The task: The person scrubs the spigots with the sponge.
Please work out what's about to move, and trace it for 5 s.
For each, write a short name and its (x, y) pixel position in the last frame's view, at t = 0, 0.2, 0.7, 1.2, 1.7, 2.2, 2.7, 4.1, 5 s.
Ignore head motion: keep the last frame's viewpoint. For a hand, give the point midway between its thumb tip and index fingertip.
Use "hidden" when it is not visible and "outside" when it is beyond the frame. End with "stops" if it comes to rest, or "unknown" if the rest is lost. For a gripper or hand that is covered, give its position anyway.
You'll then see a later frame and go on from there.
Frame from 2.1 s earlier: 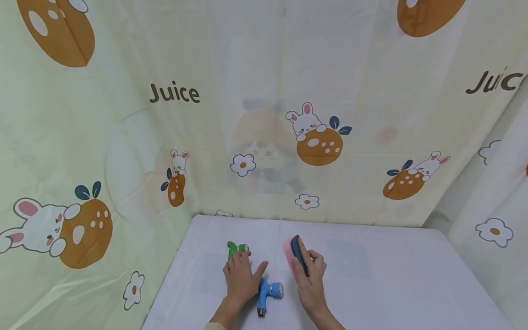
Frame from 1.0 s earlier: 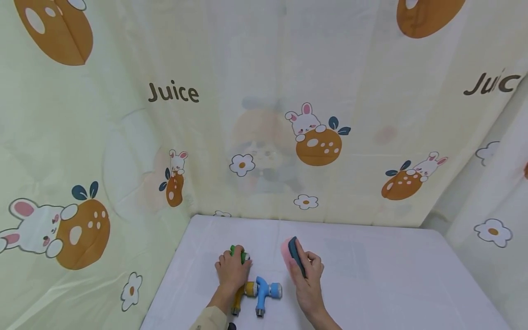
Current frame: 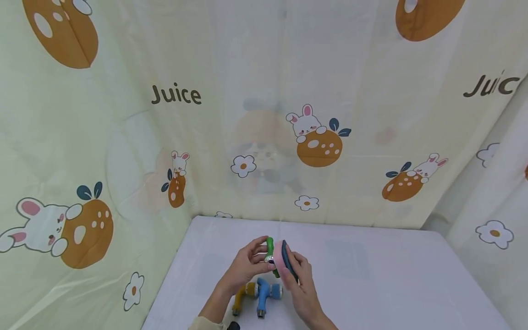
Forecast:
green spigot: (270, 254) (270, 254) (272, 266) (275, 274) (276, 267) (270, 249) (270, 266) (271, 258) (274, 263)
pink and dark blue sponge: (285, 260) (284, 260) (285, 262) (288, 255) (296, 252) (282, 264) (283, 261) (289, 255) (288, 256)
left hand: (279, 247) (280, 248) (284, 254) (289, 262) (286, 259) (282, 253) stops

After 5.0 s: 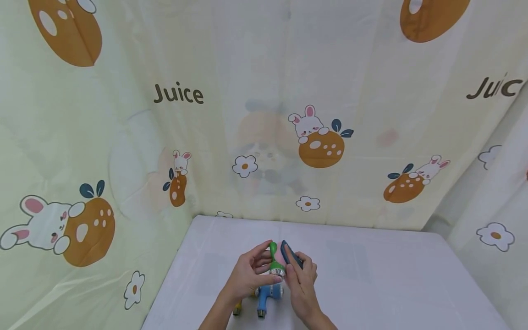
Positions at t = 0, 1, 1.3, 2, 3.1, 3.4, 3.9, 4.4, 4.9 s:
green spigot: (276, 263) (282, 272) (282, 272) (267, 251) (272, 258) (263, 249) (259, 248) (265, 252) (262, 252)
left hand: (285, 254) (289, 260) (289, 260) (274, 248) (278, 251) (269, 244) stops
right hand: (295, 251) (299, 247) (303, 245) (293, 258) (301, 248) (297, 257) (282, 259) (282, 262) (291, 254)

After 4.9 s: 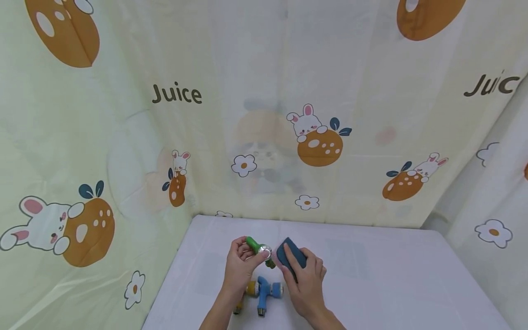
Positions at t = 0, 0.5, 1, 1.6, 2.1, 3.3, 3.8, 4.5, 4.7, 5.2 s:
green spigot: (262, 251) (264, 255) (265, 257) (265, 256) (270, 263) (268, 263) (265, 244) (269, 265) stops
pink and dark blue sponge: (290, 256) (285, 257) (290, 255) (293, 251) (287, 256) (284, 258) (276, 265) (287, 254) (290, 252) (293, 247)
left hand: (267, 242) (269, 237) (272, 241) (274, 242) (282, 248) (279, 245) (275, 241) (281, 249) stops
right hand: (291, 253) (290, 256) (295, 253) (296, 249) (292, 253) (291, 255) (281, 265) (289, 254) (291, 251) (296, 245)

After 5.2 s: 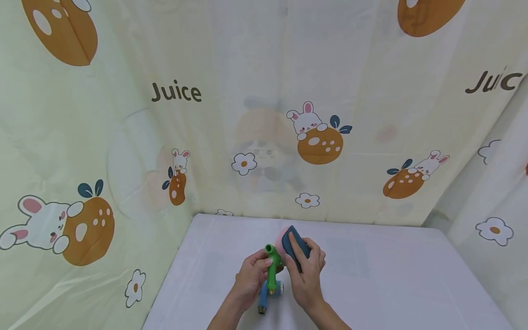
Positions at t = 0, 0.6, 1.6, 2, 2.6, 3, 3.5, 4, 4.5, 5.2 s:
green spigot: (273, 265) (262, 256) (258, 258) (258, 258) (263, 260) (267, 266) (265, 259) (260, 250) (260, 248) (272, 273)
pink and dark blue sponge: (294, 246) (279, 258) (279, 255) (280, 253) (288, 250) (289, 249) (282, 260) (277, 262) (275, 262) (283, 254)
left hand: (283, 250) (275, 241) (271, 246) (271, 245) (277, 250) (275, 248) (271, 249) (272, 249) (275, 250) (282, 259)
right hand: (296, 243) (283, 258) (280, 254) (283, 253) (289, 245) (291, 243) (292, 251) (281, 256) (279, 258) (282, 254)

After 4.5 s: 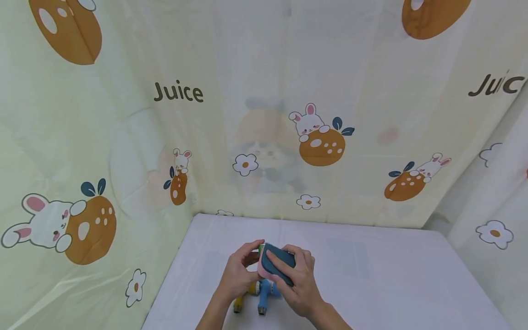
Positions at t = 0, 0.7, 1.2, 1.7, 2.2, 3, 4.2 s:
green spigot: (261, 249) (273, 274) (273, 269) (271, 285) (277, 266) (281, 262) (275, 258)
pink and dark blue sponge: (276, 263) (284, 255) (293, 248) (281, 256) (292, 247) (304, 241) (290, 252)
left hand: (276, 251) (284, 260) (284, 261) (283, 252) (280, 251) (279, 252) (278, 244)
right hand: (280, 259) (284, 255) (291, 245) (288, 253) (295, 242) (308, 234) (292, 247)

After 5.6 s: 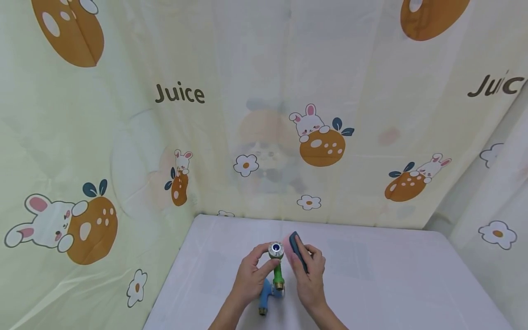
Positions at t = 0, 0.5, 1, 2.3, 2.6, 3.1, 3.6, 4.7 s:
green spigot: (277, 263) (276, 287) (275, 286) (272, 283) (272, 281) (285, 281) (297, 295) (293, 295)
pink and dark blue sponge: (296, 250) (286, 258) (285, 256) (287, 262) (289, 261) (302, 255) (322, 252) (325, 262)
left hand: (288, 250) (289, 258) (292, 263) (288, 260) (291, 262) (300, 276) (310, 290) (304, 276)
right hand: (302, 243) (288, 256) (289, 251) (291, 259) (293, 256) (308, 246) (328, 242) (328, 255)

